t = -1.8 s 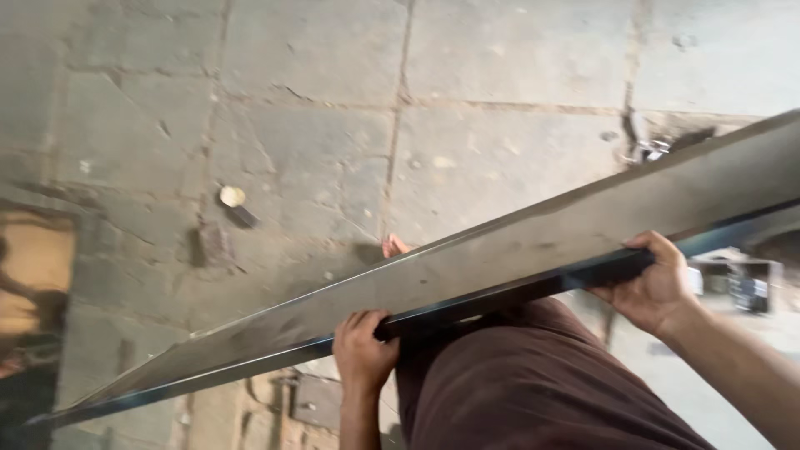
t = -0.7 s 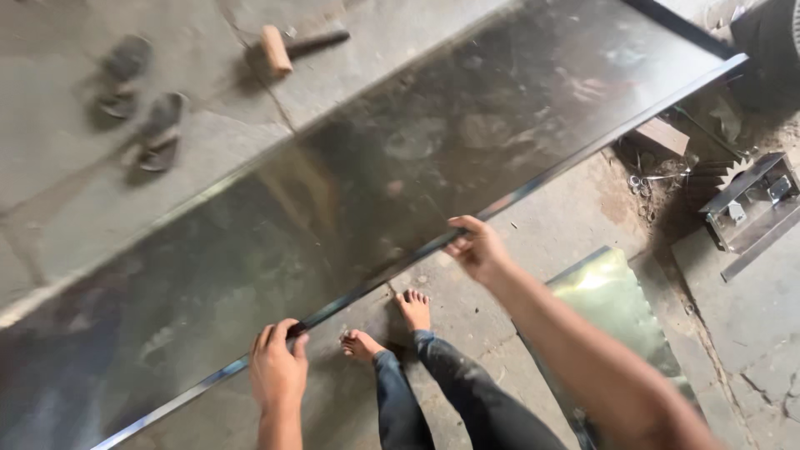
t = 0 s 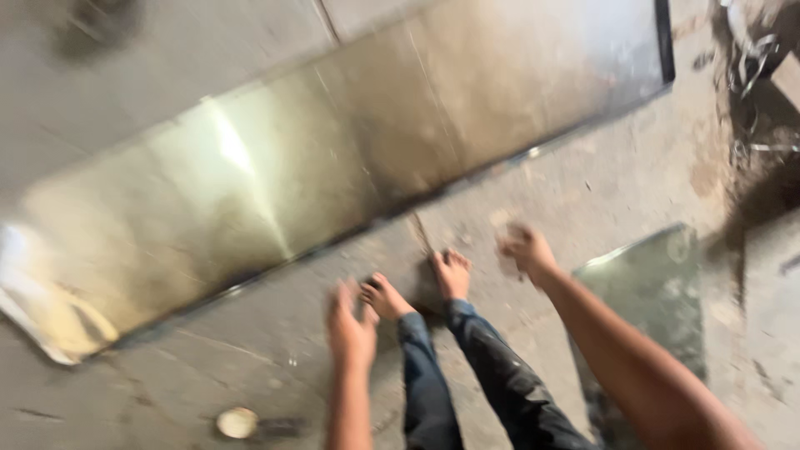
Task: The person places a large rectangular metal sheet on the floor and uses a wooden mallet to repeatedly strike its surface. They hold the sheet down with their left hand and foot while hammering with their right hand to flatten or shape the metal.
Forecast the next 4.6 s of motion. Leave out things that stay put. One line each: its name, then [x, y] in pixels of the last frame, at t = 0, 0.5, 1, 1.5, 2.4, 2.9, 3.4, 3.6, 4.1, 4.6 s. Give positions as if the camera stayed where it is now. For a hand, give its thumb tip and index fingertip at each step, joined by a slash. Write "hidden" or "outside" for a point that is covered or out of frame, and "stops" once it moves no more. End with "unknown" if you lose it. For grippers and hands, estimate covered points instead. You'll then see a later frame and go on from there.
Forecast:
left hand: [371, 308]/[348, 280] outside outside outside/[293, 437] outside/[564, 22] [560, 106]/[550, 121] [601, 49]/[598, 62] [601, 81]/[595, 94] [578, 103]/[575, 119] [581, 92]/[575, 109]
right hand: [502, 240]/[504, 222] [686, 378]/[657, 350] [758, 449]/[716, 402] [786, 370]/[747, 342] outside outside outside outside outside outside

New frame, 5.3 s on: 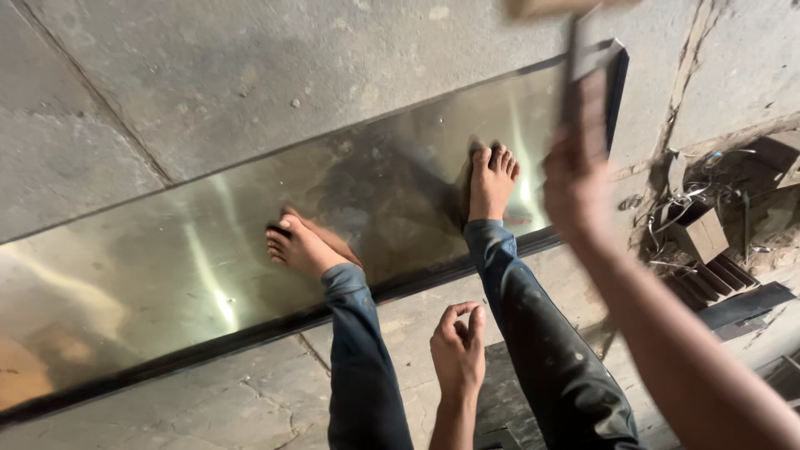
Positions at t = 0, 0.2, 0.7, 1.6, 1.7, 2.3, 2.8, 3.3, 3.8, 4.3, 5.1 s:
wooden mallet: [575, 22] [466, 89] [372, 31] [212, 99] outside outside [42, 272] outside outside outside outside
left hand: [480, 311]/[478, 314] [478, 310]/[472, 309] [456, 320]/[450, 314] outside outside outside outside outside outside outside outside
right hand: [551, 135]/[567, 88] [500, 160]/[505, 125] [411, 149]/[426, 99] [250, 157]/[262, 161] [139, 144]/[170, 70] outside [105, 292]/[118, 293] [0, 291]/[51, 267] outside outside outside

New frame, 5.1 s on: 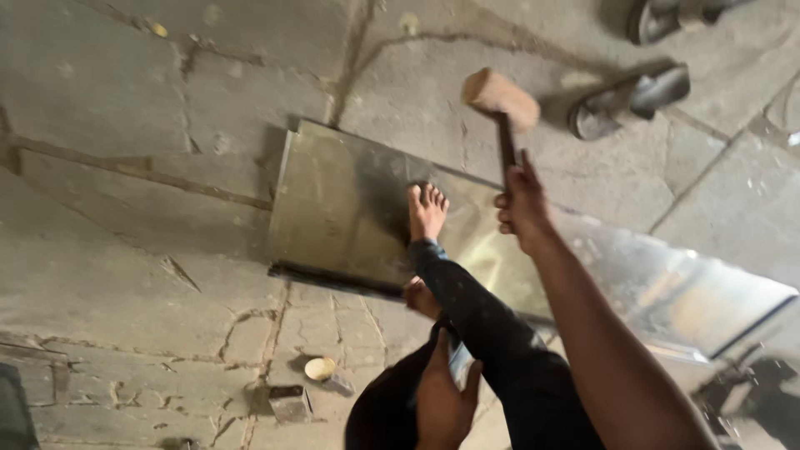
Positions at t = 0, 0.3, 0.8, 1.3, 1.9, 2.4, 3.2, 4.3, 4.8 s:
long shiny metal sheet with folded edges: [506, 256] [506, 256] [506, 256] [506, 256] [506, 256] [506, 256] [506, 256] [482, 282] [441, 233]
wooden mallet: [502, 112] [523, 99] [457, 108] [356, 122] [391, 109] [434, 153] [352, 125] [317, 73] outside
left hand: [478, 363]/[441, 332] [425, 347]/[418, 338] [432, 354]/[425, 340] [439, 347]/[436, 347] [412, 279]/[401, 272] [327, 233]/[317, 236] [309, 198]/[292, 263] [311, 166]/[316, 167] [333, 86]/[337, 93]
right hand: [515, 170]/[524, 154] [475, 184]/[506, 163] [407, 192]/[432, 171] [324, 182]/[353, 161] [409, 214]/[431, 191] [477, 226]/[491, 228] [400, 188]/[406, 155] [348, 78]/[369, 74] outside

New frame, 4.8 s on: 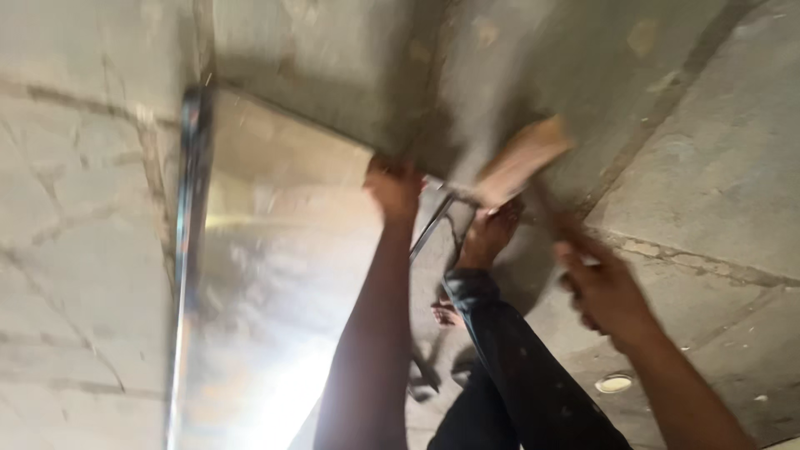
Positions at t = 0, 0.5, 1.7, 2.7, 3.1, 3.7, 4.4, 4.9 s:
long shiny metal sheet with folded edges: [281, 344] [242, 303] stops
wooden mallet: [530, 172] [612, 142] [609, 181] [606, 88] [624, 88] [505, 67] [425, 81] outside
left hand: [408, 162]/[401, 166] [422, 107]/[404, 112] [327, 111]/[270, 91] [375, 113]/[278, 80] [375, 112]/[279, 81] [376, 110]/[281, 79] [358, 104]/[284, 78] [354, 101]/[284, 76]
right hand: [556, 249]/[568, 232] [635, 219]/[650, 192] [606, 250]/[611, 232] [595, 204]/[570, 239] [593, 201]/[567, 230] [549, 164]/[535, 206] [474, 147]/[479, 187] [488, 109]/[481, 155]

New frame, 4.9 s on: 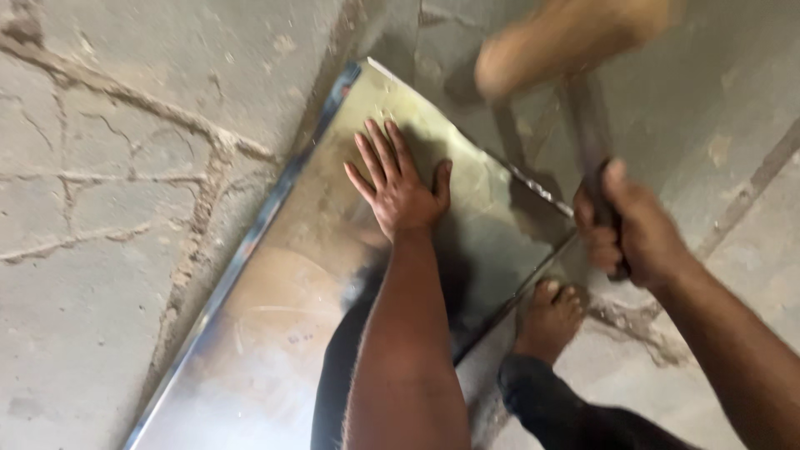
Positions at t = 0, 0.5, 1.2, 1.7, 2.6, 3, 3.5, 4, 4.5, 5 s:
wooden mallet: [575, 65] [603, 21] [483, 4] [489, 21] [401, 50] [411, 48] [502, 78] [466, 102] [509, 80] [594, 144]
left hand: [446, 158]/[385, 121] [449, 158]/[386, 123] [448, 159]/[378, 126] [451, 160]/[382, 125] [453, 162]/[384, 128] [453, 162]/[383, 128] [453, 160]/[384, 127] [452, 156]/[383, 123] [472, 174]/[380, 128] [474, 176]/[382, 127]
right hand: [623, 169]/[593, 220] [590, 156]/[551, 197] [530, 106]/[509, 160] [501, 128]/[500, 162] [455, 113]/[475, 139] [478, 109]/[490, 148] [511, 165]/[517, 185] [516, 162]/[525, 183] [555, 185]/[554, 214] [574, 226]/[561, 237]

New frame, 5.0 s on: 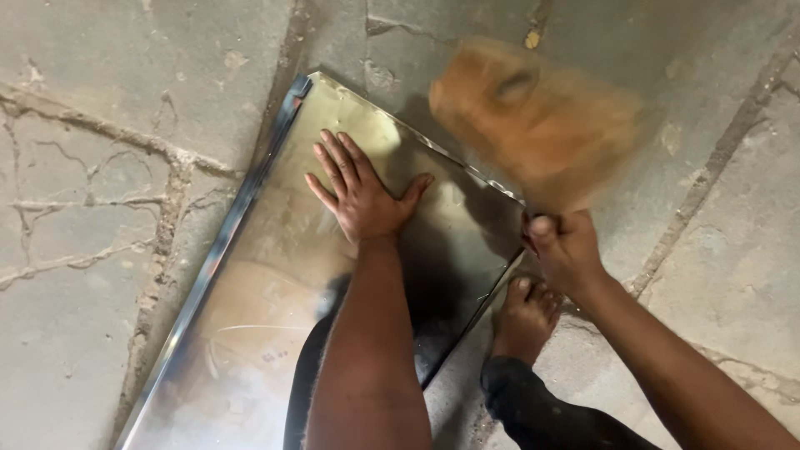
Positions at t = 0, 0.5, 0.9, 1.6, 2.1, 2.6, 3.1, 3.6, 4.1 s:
wooden mallet: [540, 131] [485, 135] [504, 137] [505, 175] [546, 152] [670, 189] [553, 215] [603, 188] [582, 215]
right hand: [526, 213]/[520, 226] [516, 204]/[526, 224] [533, 215]/[539, 236] [542, 235]/[548, 243] [574, 233]/[571, 262] [621, 266]/[593, 265] [581, 269]/[579, 290] [613, 266]/[601, 291] [599, 268]/[595, 288]

